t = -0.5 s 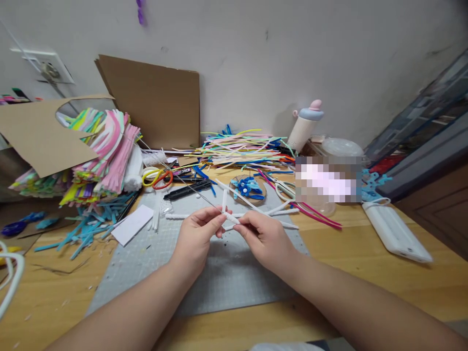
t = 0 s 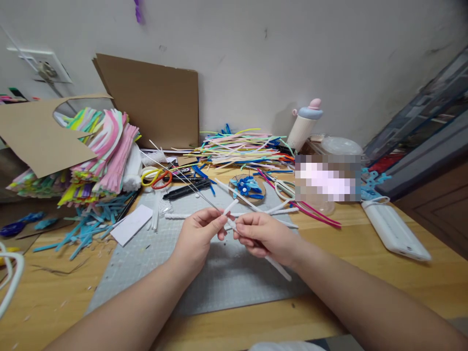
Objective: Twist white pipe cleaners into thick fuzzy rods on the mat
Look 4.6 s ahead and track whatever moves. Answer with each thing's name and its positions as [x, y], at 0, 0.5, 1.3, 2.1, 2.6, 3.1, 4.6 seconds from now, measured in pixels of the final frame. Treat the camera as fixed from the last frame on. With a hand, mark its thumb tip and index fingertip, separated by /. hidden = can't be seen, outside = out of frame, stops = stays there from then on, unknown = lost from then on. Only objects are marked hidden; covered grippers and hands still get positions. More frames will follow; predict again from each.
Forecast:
right hand: [233, 226]/[239, 238] [238, 227]/[236, 230] [233, 229]/[235, 225] [235, 225]/[239, 237] [238, 227]/[238, 232] [239, 226]/[242, 237] [234, 228]/[238, 230]

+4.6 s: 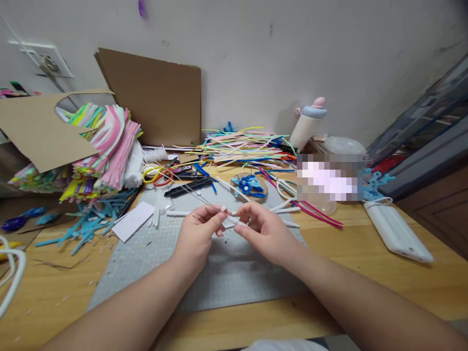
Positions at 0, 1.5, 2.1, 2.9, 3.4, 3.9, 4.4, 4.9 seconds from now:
white fuzzy rod with wire core: [232, 218] [237, 222] [243, 222] [251, 265] [252, 278] [229, 246] [197, 218] [199, 225]
white pipe cleaner: [248, 200] [248, 200] [248, 200] [248, 200] [248, 200] [248, 200] [251, 205] [278, 218]
left hand: [230, 213]/[227, 214] [227, 213]/[205, 200] [232, 226]/[226, 235] [229, 274]/[230, 277] [238, 284]/[235, 292] [212, 253]/[214, 260] [197, 225]/[190, 242] [202, 230]/[199, 240]
right hand: [236, 226]/[240, 228] [243, 228]/[249, 237] [263, 226]/[257, 223] [292, 262]/[286, 263] [290, 281]/[288, 283] [295, 236]/[287, 225] [252, 204]/[255, 208] [292, 218]/[286, 220]

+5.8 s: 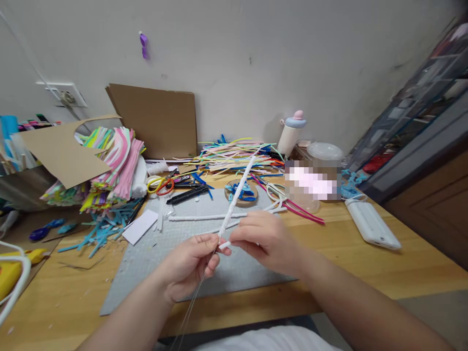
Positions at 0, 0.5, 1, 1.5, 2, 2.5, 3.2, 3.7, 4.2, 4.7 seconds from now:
white fuzzy rod with wire core: [222, 232] [222, 231] [224, 233] [227, 234] [226, 243] [234, 260] [212, 265] [200, 249] [216, 243] [232, 265]
white pipe cleaner: [269, 214] [272, 208] [273, 207] [275, 211] [271, 205] [238, 194] [236, 256] [219, 238] [300, 231] [266, 196]
left hand: [223, 238]/[226, 246] [221, 237]/[226, 238] [224, 240]/[229, 243] [232, 238]/[231, 246] [226, 248]/[224, 262] [226, 275]/[235, 282] [218, 280]/[208, 301] [207, 274]/[205, 280] [209, 250]/[214, 255] [215, 277]/[227, 273]
right hand: [238, 241]/[234, 246] [232, 237]/[232, 239] [230, 238]/[231, 239] [232, 236]/[232, 238] [238, 247]/[237, 248] [229, 242]/[233, 256] [224, 275]/[204, 285] [224, 261]/[213, 265] [233, 262]/[225, 265] [233, 254]/[229, 266]

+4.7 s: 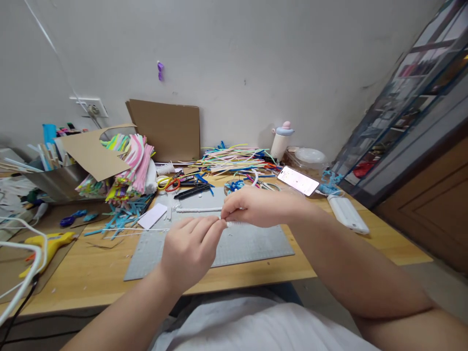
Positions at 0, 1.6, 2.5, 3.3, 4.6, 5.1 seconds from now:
white fuzzy rod with wire core: [229, 223] [227, 217] [218, 205] [232, 225] [235, 202] [231, 225]
white pipe cleaner: [254, 181] [255, 176] [223, 210] [230, 220] [230, 197] [231, 213]
left hand: [217, 229]/[225, 226] [211, 224]/[221, 222] [214, 211]/[213, 216] [217, 229]/[224, 230] [230, 210]/[233, 214] [223, 200]/[234, 209]
right hand: [230, 217]/[227, 226] [232, 200]/[219, 208] [228, 218]/[220, 221] [228, 211]/[223, 215] [236, 198]/[236, 202] [233, 227]/[234, 233]

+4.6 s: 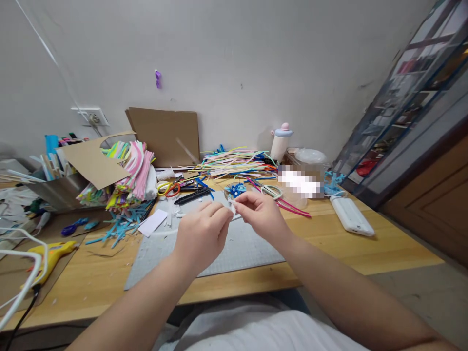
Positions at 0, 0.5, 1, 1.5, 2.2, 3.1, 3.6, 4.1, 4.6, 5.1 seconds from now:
white fuzzy rod with wire core: [233, 208] [230, 231] [237, 226] [239, 221] [231, 236] [238, 226] [234, 230] [231, 245] [243, 213] [239, 215]
white pipe cleaner: [229, 203] [229, 220] [233, 227] [182, 236] [192, 190] [232, 229] [171, 231] [201, 189] [226, 214] [181, 231]
left hand: [228, 216]/[232, 220] [221, 207]/[232, 215] [230, 219]/[241, 217] [231, 234]/[239, 233] [224, 224]/[225, 235] [230, 231]/[235, 236] [227, 236]/[229, 237] [220, 225]/[223, 237] [219, 218]/[224, 214] [230, 227]/[234, 226]
right hand: [235, 204]/[235, 208] [232, 233]/[233, 240] [241, 231]/[242, 238] [241, 220]/[245, 227] [242, 243]/[240, 254] [242, 230]/[244, 232] [243, 235]/[239, 243] [235, 249]/[230, 250] [242, 215]/[242, 216] [243, 217]/[238, 217]

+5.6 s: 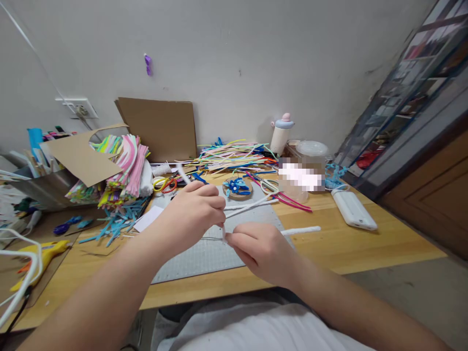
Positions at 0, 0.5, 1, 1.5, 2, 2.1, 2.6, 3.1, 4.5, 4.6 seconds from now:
white fuzzy rod with wire core: [227, 238] [232, 224] [237, 213] [227, 230] [224, 235] [227, 227] [236, 210] [231, 218] [219, 202] [220, 203]
white pipe cleaner: [189, 183] [219, 212] [183, 241] [180, 197] [221, 226] [221, 219] [230, 209] [229, 217] [217, 200] [218, 201]
left hand: [224, 221]/[221, 228] [207, 208]/[226, 203] [228, 226]/[234, 226] [223, 228]/[223, 234] [222, 220]/[219, 234] [218, 208]/[228, 217] [229, 217]/[236, 213] [224, 223]/[229, 223] [213, 201]/[214, 205] [212, 201]/[218, 206]
right hand: [236, 244]/[229, 250] [235, 228]/[229, 225] [237, 216]/[238, 216] [237, 236]/[232, 243] [235, 244]/[222, 242] [236, 235]/[225, 231] [239, 213]/[237, 213] [236, 223]/[231, 223] [221, 202]/[219, 207] [222, 203]/[220, 208]

